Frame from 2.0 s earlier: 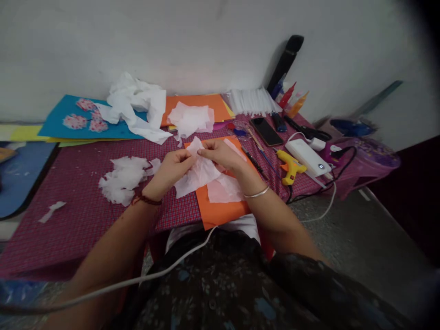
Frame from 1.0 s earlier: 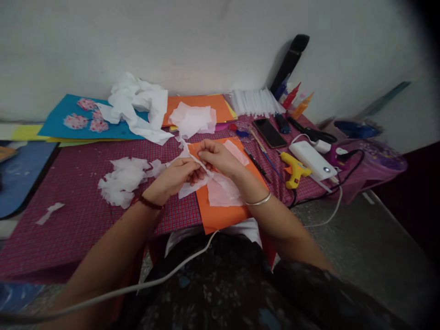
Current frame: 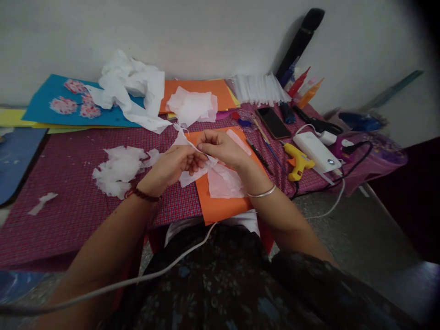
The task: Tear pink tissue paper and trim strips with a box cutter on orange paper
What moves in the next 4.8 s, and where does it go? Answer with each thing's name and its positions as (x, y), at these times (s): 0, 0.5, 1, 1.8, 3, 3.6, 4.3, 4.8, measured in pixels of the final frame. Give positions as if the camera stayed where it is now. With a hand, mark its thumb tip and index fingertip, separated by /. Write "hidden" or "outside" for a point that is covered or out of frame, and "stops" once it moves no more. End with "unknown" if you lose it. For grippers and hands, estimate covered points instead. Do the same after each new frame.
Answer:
pale pink tissue paper piece: (191, 154) (192, 154) (191, 155) (192, 157) (193, 166) stops
left hand: (197, 153)/(204, 162) (196, 155)/(203, 162) (201, 154)/(204, 162) (198, 158)/(199, 168) (192, 155)/(193, 157) (196, 154)/(195, 156) (196, 155)/(195, 158) (196, 158)/(198, 163)

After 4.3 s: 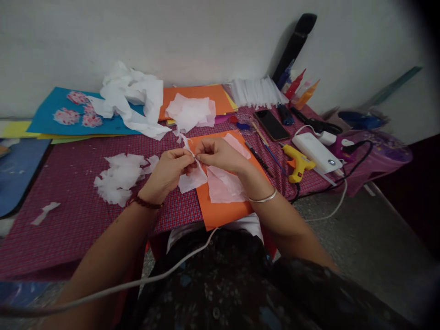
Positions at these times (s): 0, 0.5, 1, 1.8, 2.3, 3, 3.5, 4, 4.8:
pale pink tissue paper piece: (194, 171) (195, 171) (195, 171) (194, 168) (194, 170) (193, 170) (194, 168) (189, 161) (191, 168)
left hand: (195, 161)/(194, 163) (195, 164)/(197, 169) (194, 163)/(198, 166) (191, 141)/(190, 162) (198, 150)/(192, 158) (194, 153)/(184, 151) (182, 159)/(194, 154) (183, 157)/(183, 161) (191, 160)/(194, 158)
right hand: (197, 158)/(199, 158) (200, 159)/(202, 160) (197, 158)/(201, 159) (201, 155)/(204, 154) (197, 154)/(202, 154) (200, 160)/(195, 157) (206, 156)/(200, 155) (206, 153)/(204, 151) (197, 160)/(199, 158)

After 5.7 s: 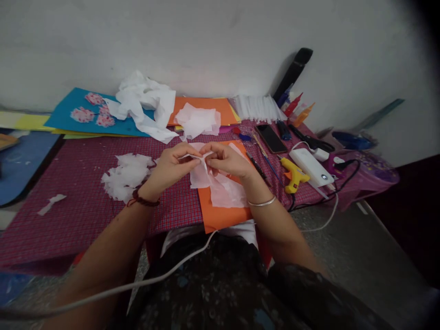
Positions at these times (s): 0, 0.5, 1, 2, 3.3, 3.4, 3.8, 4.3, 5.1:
pale pink tissue paper piece: (200, 168) (205, 167) (196, 152) (200, 147) (196, 154) (197, 154) (197, 166) stops
left hand: (201, 162)/(200, 160) (204, 168)/(205, 164) (180, 137)/(175, 140) (184, 138)/(191, 164) (188, 146)/(184, 145) (194, 158)/(194, 136) (196, 168)/(202, 166) (201, 169)/(196, 172) (203, 170)/(198, 170)
right hand: (206, 165)/(202, 157) (207, 151)/(210, 150) (213, 140)/(216, 146) (212, 141)/(216, 149) (202, 154)/(203, 156) (202, 156)/(203, 156) (202, 162)/(203, 161) (200, 168)/(203, 166) (200, 167)/(200, 161)

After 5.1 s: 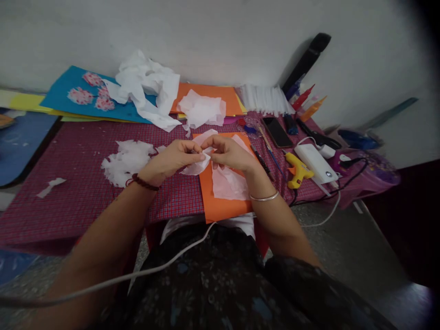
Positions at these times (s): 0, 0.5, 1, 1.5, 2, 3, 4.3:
pale pink tissue paper piece: (201, 155) (203, 156) (203, 156) (201, 155) (196, 144) (189, 138) (203, 140)
left hand: (207, 160)/(201, 161) (205, 164)/(201, 164) (206, 162)/(199, 163) (210, 159)/(200, 166) (189, 127)/(184, 139) (191, 132)/(189, 140) (195, 143)/(185, 154)
right hand: (204, 157)/(203, 151) (207, 158)/(209, 155) (210, 160)/(209, 157) (208, 158)/(207, 156) (213, 139)/(216, 136) (222, 131)/(221, 119) (199, 151)/(205, 149)

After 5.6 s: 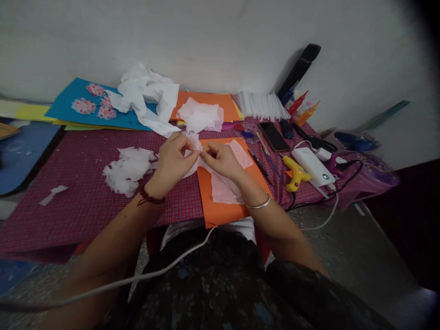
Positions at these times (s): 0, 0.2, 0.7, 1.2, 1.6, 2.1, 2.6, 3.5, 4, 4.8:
left hand: (197, 151)/(190, 153) (194, 151)/(189, 154) (194, 150)/(194, 147) (191, 153)/(196, 149) (199, 152)/(199, 153) stops
right hand: (199, 153)/(207, 158) (203, 149)/(205, 153) (204, 151)/(200, 154) (205, 152)/(203, 156) (206, 152)/(204, 155) (204, 150)/(205, 153) (202, 151)/(205, 156) (202, 149)/(206, 150) (201, 151)/(206, 151) (206, 152)/(203, 148)

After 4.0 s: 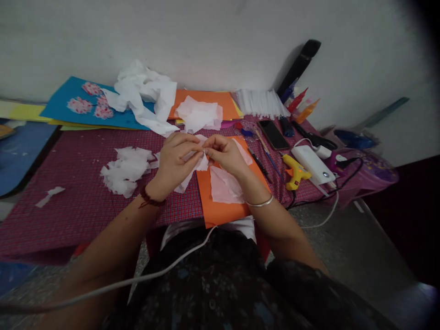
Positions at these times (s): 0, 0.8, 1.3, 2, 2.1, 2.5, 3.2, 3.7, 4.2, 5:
pale pink tissue paper piece: (199, 159) (198, 155) (202, 148) (204, 153) (206, 154) (196, 145) (201, 163) (202, 161) (197, 159) (186, 145)
left hand: (203, 151)/(203, 153) (199, 149)/(200, 153) (198, 148)/(200, 151) (201, 158)/(204, 152) (204, 158)/(203, 159) (191, 144)/(186, 151) (200, 155)/(196, 143) (201, 156)/(202, 148) (196, 143)/(194, 149) unknown
right hand: (200, 151)/(205, 150) (205, 152)/(202, 148) (210, 144)/(215, 142) (209, 147)/(210, 145) (209, 146)/(209, 142) (193, 158)/(200, 144) (206, 153)/(200, 141) (203, 153)/(207, 153) (206, 151)/(208, 151) (226, 128)/(231, 130)

